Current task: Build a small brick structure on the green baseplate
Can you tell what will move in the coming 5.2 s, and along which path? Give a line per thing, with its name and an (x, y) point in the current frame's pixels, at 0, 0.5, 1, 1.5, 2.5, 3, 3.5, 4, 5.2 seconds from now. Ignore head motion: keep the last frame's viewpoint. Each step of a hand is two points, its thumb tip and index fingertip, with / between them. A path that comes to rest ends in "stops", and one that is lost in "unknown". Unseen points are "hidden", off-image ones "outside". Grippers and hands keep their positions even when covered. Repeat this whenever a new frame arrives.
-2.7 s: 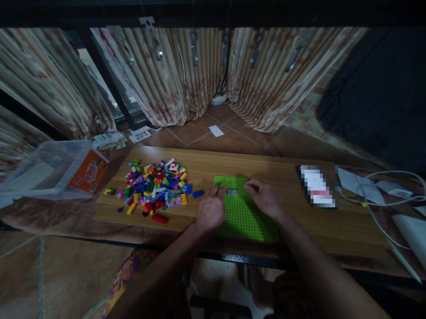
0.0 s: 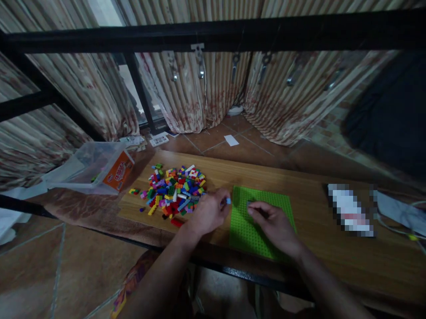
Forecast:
small light blue brick: (228, 201) (252, 215) (262, 207) (260, 205) hidden hidden (259, 205) stops
dark blue curved brick: (216, 202) (216, 202) (216, 202) (216, 202) (216, 202) (216, 202) (217, 202) (250, 208) (265, 205)
left hand: (225, 205)/(229, 203) (249, 218)/(255, 215) (246, 212)/(248, 201) (244, 213)/(249, 202) (248, 219)/(257, 205) (250, 222)/(259, 206) (213, 203)/(215, 199) (246, 211)/(253, 206) (257, 220)/(262, 205)
right hand: (249, 209)/(246, 210) (254, 216)/(250, 214) (265, 204)/(261, 205) (263, 208)/(258, 203) (259, 207)/(257, 206) (259, 207)/(256, 206) (273, 205)/(270, 202) (260, 212)/(255, 205) (268, 208)/(263, 205)

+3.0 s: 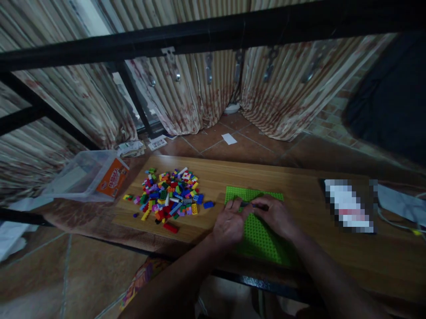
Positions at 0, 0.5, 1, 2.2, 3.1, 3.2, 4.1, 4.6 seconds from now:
dark blue curved brick: (209, 205) (209, 204) (241, 209) (258, 205) stops
left hand: (243, 223)/(251, 207) (205, 205)/(207, 201) (236, 212)/(244, 207) (249, 221)/(255, 205) (251, 218)/(254, 205) (251, 218)/(255, 205) (252, 219)/(255, 205) (238, 204)/(239, 189)
right hand: (251, 207)/(249, 206) (265, 205)/(262, 202) (250, 213)/(246, 206) (260, 208)/(256, 205) (260, 208)/(256, 205) (259, 207)/(257, 204) (260, 203)/(260, 203) (263, 203)/(261, 198)

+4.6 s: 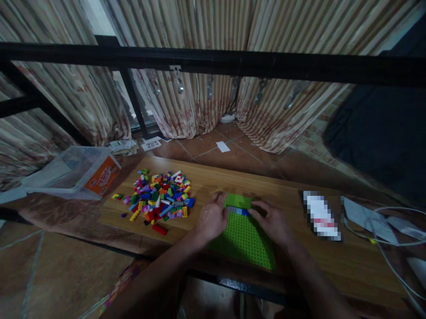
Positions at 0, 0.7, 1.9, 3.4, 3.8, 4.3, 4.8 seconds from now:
red brick: hidden hidden hidden hidden hidden (149, 179) (162, 184)
small white brick: hidden hidden hidden hidden hidden (147, 172) (163, 180)
left hand: (227, 208)/(229, 195) (227, 213)/(228, 209) unknown
right hand: (250, 209)/(248, 204) (244, 212)/(242, 210) (176, 194)/(178, 189) (150, 181)/(150, 184) (151, 180)/(150, 183) (146, 164)/(151, 174) (185, 175)/(183, 183)

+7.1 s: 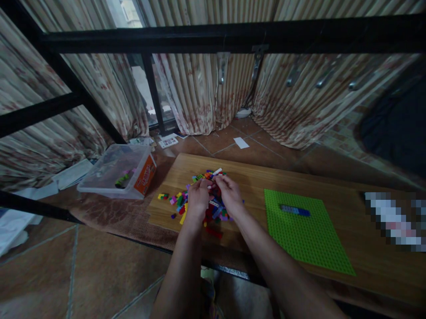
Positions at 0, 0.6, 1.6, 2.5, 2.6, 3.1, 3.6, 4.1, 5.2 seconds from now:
left hand: (207, 182)/(213, 183) (206, 174)/(213, 179) (212, 178)/(214, 181) (221, 182)/(220, 188) (221, 183)/(220, 189) (222, 191)/(222, 197) (217, 194)/(221, 192) (214, 193)/(212, 187) (225, 199)/(220, 187)
right hand: (217, 177)/(213, 180) (234, 172)/(230, 172) (224, 180)/(226, 178) (220, 176)/(221, 186) (221, 177)/(223, 186) (218, 181)/(221, 189) (221, 182)/(222, 187) (223, 191)/(218, 191) (220, 186)/(223, 194)

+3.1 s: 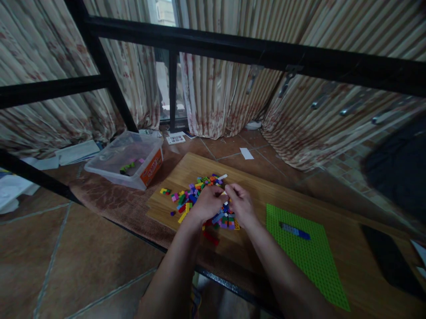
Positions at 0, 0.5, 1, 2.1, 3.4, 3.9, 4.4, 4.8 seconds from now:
left hand: (227, 197)/(226, 203) (222, 199)/(226, 198) (218, 197)/(217, 191) (230, 205)/(226, 193) (175, 170)/(175, 169) (170, 170)/(169, 170) (162, 171)/(161, 170) (156, 179)/(158, 177)
right hand: (226, 186)/(226, 195) (228, 188)/(227, 193) (228, 197)/(222, 196) (227, 191)/(228, 200) unknown

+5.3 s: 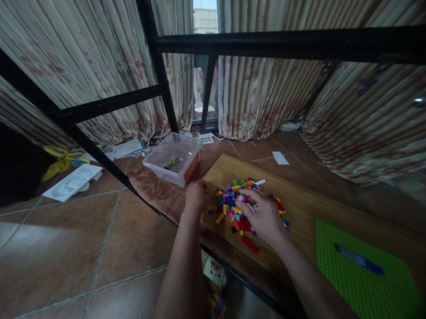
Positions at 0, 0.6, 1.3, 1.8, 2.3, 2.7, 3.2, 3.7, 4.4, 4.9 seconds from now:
small pink brick: (241, 198) (266, 217) (277, 204) (282, 201) (282, 202) (284, 199) hidden hidden hidden hidden
left hand: (203, 195)/(207, 187) (240, 191)/(240, 195) (289, 206)/(281, 206) (294, 212)/(288, 206) (295, 211)/(285, 205) (295, 204)/(287, 206) (286, 199)/(287, 204) (270, 194)/(270, 200) (230, 174)/(232, 177) (204, 171)/(206, 173)
right hand: (238, 201)/(237, 193) (266, 221)/(266, 205) (282, 206)/(276, 203) (291, 202)/(282, 198) (287, 201)/(278, 199) (289, 200)/(280, 199) (291, 200)/(281, 202) (279, 195)/(271, 199) (279, 201)/(270, 198) (224, 202)/(219, 201)

